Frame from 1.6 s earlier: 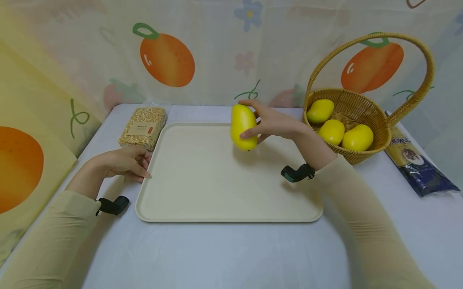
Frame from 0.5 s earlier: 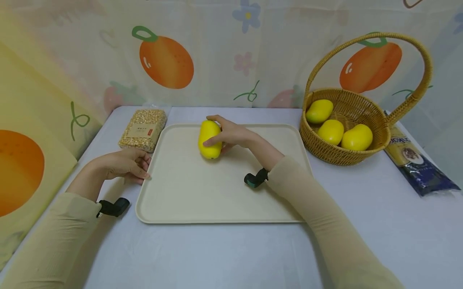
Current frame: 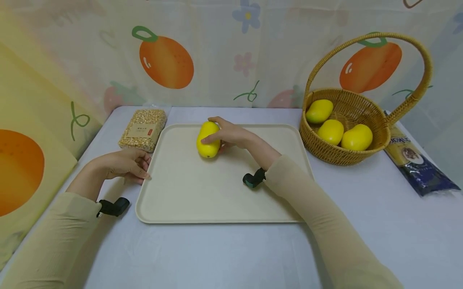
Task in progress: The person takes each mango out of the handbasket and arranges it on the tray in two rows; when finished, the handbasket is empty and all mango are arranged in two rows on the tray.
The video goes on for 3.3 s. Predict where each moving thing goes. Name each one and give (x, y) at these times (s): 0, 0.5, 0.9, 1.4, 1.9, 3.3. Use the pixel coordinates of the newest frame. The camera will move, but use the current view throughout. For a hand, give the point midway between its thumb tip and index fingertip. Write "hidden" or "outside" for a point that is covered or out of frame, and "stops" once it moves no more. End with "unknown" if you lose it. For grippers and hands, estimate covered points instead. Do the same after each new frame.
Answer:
right hand: (202, 130) (203, 130) (204, 129) (208, 128) (213, 121) (272, 76)

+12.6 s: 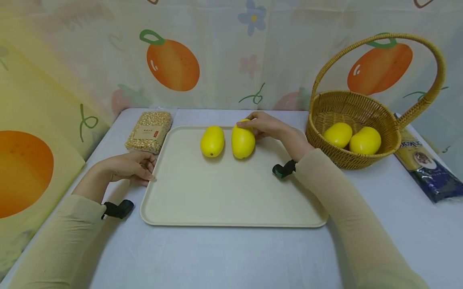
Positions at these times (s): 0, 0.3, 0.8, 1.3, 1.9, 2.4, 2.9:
right hand: (237, 125) (237, 124) (235, 124) (238, 123) (243, 117) (259, 106) unknown

